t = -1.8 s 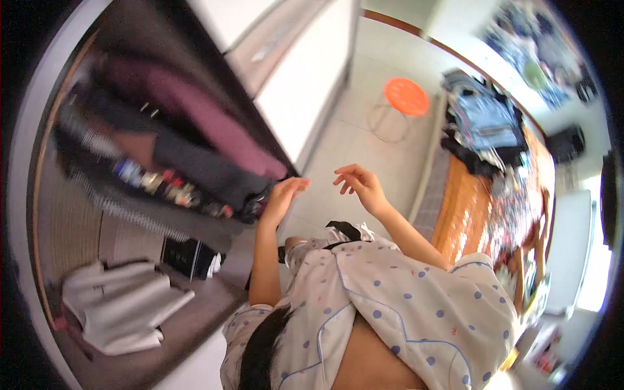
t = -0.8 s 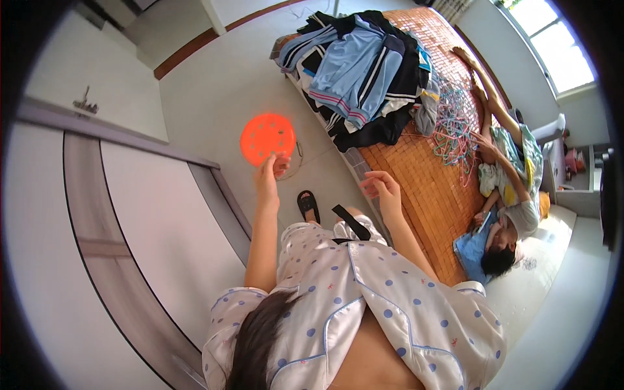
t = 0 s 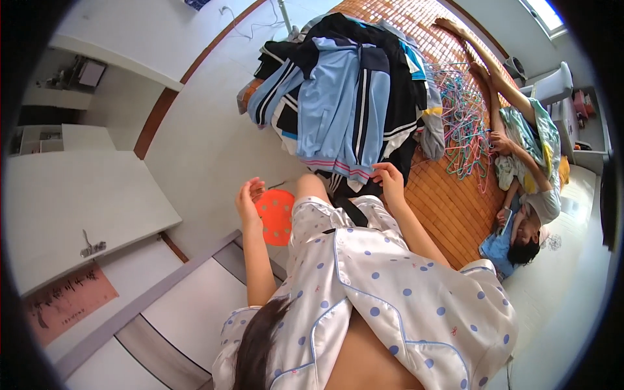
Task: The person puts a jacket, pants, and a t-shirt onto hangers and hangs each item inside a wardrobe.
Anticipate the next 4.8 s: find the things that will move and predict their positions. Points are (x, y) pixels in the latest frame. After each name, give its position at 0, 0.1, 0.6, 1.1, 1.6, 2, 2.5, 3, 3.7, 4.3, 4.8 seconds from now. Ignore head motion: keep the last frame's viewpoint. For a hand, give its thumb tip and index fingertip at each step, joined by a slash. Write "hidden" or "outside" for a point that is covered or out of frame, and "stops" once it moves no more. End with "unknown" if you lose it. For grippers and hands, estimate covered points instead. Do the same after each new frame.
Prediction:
left hand: (249, 182)/(260, 179) (247, 168)/(257, 166) (308, 69)/(318, 77) (334, 103)/(337, 109) (280, 143)/(280, 139) (241, 208)/(243, 203) (233, 220)/(230, 218) (236, 188)/(231, 190) (253, 191)/(250, 186) (223, 224)/(223, 222) (227, 212)/(229, 212)
right hand: (380, 173)/(372, 170) (386, 170)/(379, 168) (350, 229)/(348, 229) (324, 244)/(323, 244) (316, 261)/(316, 260) (309, 242)/(307, 241) (302, 232)/(299, 232) (318, 239)/(314, 241) (307, 236)/(311, 235) (318, 202)/(324, 199) (333, 141)/(336, 139)

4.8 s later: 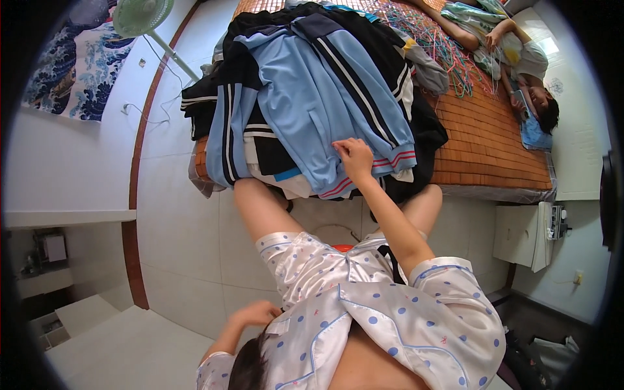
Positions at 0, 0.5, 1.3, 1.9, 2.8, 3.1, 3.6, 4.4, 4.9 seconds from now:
light blue and navy zip jacket: (314, 102) (313, 103) (305, 141) (307, 144) (311, 157) (334, 173) (328, 170) (319, 158) (323, 153)
left hand: (276, 318)/(278, 316) (323, 162)/(306, 158) (216, 226)/(220, 226) (256, 242)/(256, 247) (249, 270)/(251, 261) (272, 279)/(268, 282) (271, 279)/(260, 287) (254, 124)/(238, 116) (248, 139)/(242, 127)
right hand: (336, 148)/(337, 143) (365, 133)/(378, 122) (484, 200)/(478, 197) (541, 87)/(538, 83) (428, 125)/(432, 122) (428, 157)/(431, 150) (365, 96)/(378, 91) (369, 113)/(379, 108) (369, 112)/(379, 103)

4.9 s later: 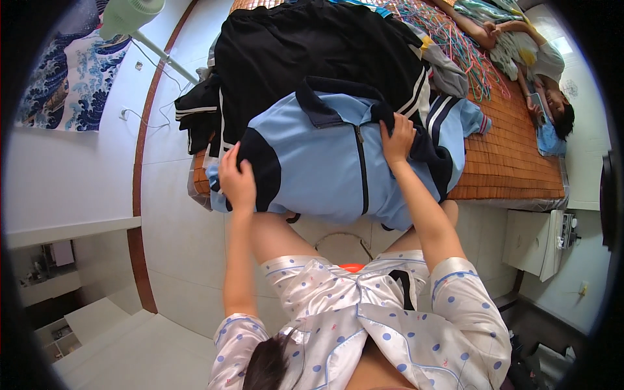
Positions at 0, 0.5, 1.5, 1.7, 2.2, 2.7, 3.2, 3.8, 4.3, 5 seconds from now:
light blue and navy zip jacket: (331, 166) (343, 176) (371, 213) (381, 253) (342, 163) (341, 163) (339, 166) (342, 165) (340, 164) (334, 163)
left hand: (250, 155)/(242, 142) (286, 130)/(281, 122) (288, 209)/(286, 203) (217, 224)/(213, 217) (322, 133)/(312, 110) (321, 117)/(309, 117) (289, 128)/(281, 119) (347, 138)/(343, 112) (359, 150)/(365, 128) (354, 152)/(358, 128)
right hand: (382, 120)/(393, 111) (403, 127)/(403, 123) (524, 208)/(528, 230) (555, 254)/(549, 275) (378, 123)/(387, 104) unknown

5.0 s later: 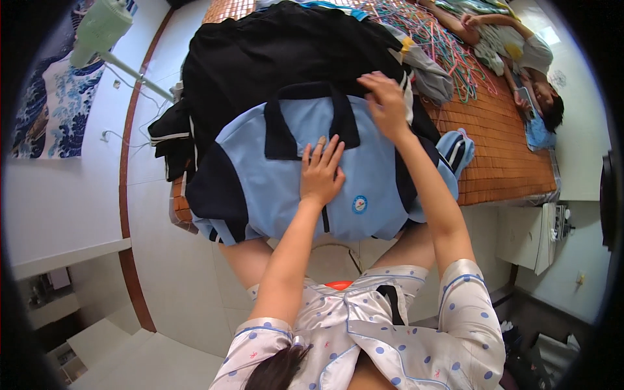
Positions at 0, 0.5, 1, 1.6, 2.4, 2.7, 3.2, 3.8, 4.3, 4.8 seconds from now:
light blue and navy zip jacket: (317, 180) (329, 173) (332, 174) (336, 174) (320, 182) stops
pink wire hanger: hidden (438, 115) (459, 133) (471, 133) (343, 82) (317, 138) (326, 136) (322, 78) (274, 75) (273, 82)
right hand: (370, 92)/(364, 78) (430, 137)/(436, 133) (464, 168)/(468, 173) (457, 164)/(472, 157) (429, 169)/(439, 131) (369, 159)/(369, 126) (333, 97)/(341, 102) (369, 45)/(351, 45) (327, 44)/(310, 53) (327, 48)/(312, 64)

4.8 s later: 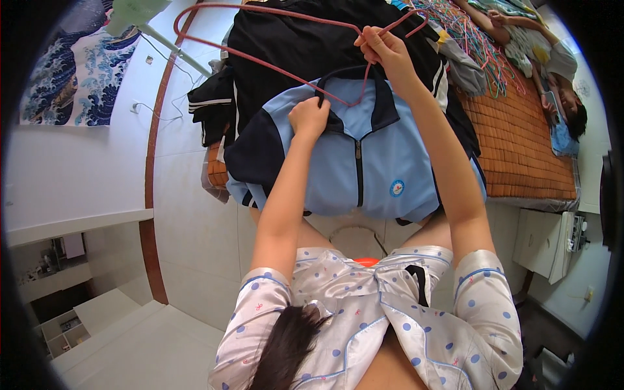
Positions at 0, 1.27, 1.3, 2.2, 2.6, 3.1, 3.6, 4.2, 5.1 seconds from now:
light blue and navy zip jacket: (356, 156) (353, 163) (354, 163) (353, 161) (356, 163) (356, 163) (349, 168) (350, 174) (352, 176)
pink wire hanger: (322, 54) (354, 105) (354, 106) (355, 101) (356, 102) (358, 102) (367, 113) (392, 139) (396, 122)
left hand: (330, 98)/(319, 107) (308, 100)/(308, 116) (308, 102)/(308, 116) (311, 100)/(313, 112) (313, 99)/(313, 114) (313, 99)/(314, 115) (314, 102)/(315, 118) (279, 81)/(280, 102) (335, 96)/(314, 115)
right hand: (372, 28)/(358, 42) (391, 80)/(403, 78) (383, 89)/(393, 92) (351, 159)/(357, 164) (363, 200)/(371, 203) (374, 76)/(382, 83) (383, 83)/(386, 93) (418, 116)/(427, 119) (421, 110)/(422, 112)

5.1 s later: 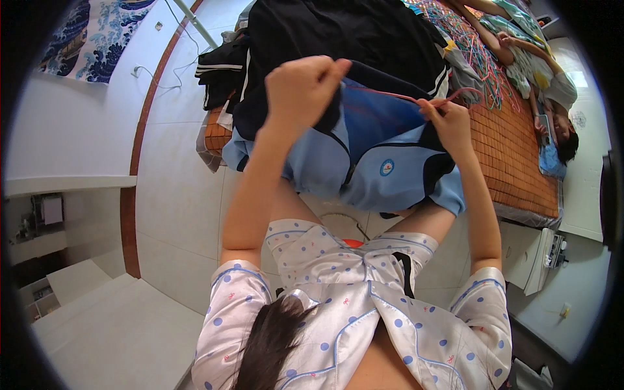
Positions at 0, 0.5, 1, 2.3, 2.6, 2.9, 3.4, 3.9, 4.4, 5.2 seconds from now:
light blue and navy zip jacket: (351, 151) (352, 152) (354, 158) (355, 130) (358, 127) (355, 127) (358, 124) (358, 128) stops
pink wire hanger: (400, 105) (396, 109) (388, 110) (361, 60) stops
left hand: (353, 68)/(328, 84) (353, 96)/(344, 91) (348, 97)/(349, 80) (340, 133)/(340, 111) (338, 132)/(337, 110) (333, 131)/(334, 112) (339, 132)/(339, 115) (356, 161)/(352, 129) (359, 162)/(361, 133) (361, 162)/(365, 138)
right hand: (422, 100)/(422, 103) (398, 96)/(403, 99) (420, 107)/(420, 85) (405, 65)/(415, 64) (395, 64)/(407, 60) (392, 90)/(400, 94) (355, 153)/(368, 155) (362, 151)/(368, 154) (362, 150)/(365, 157) (364, 101)/(357, 110)

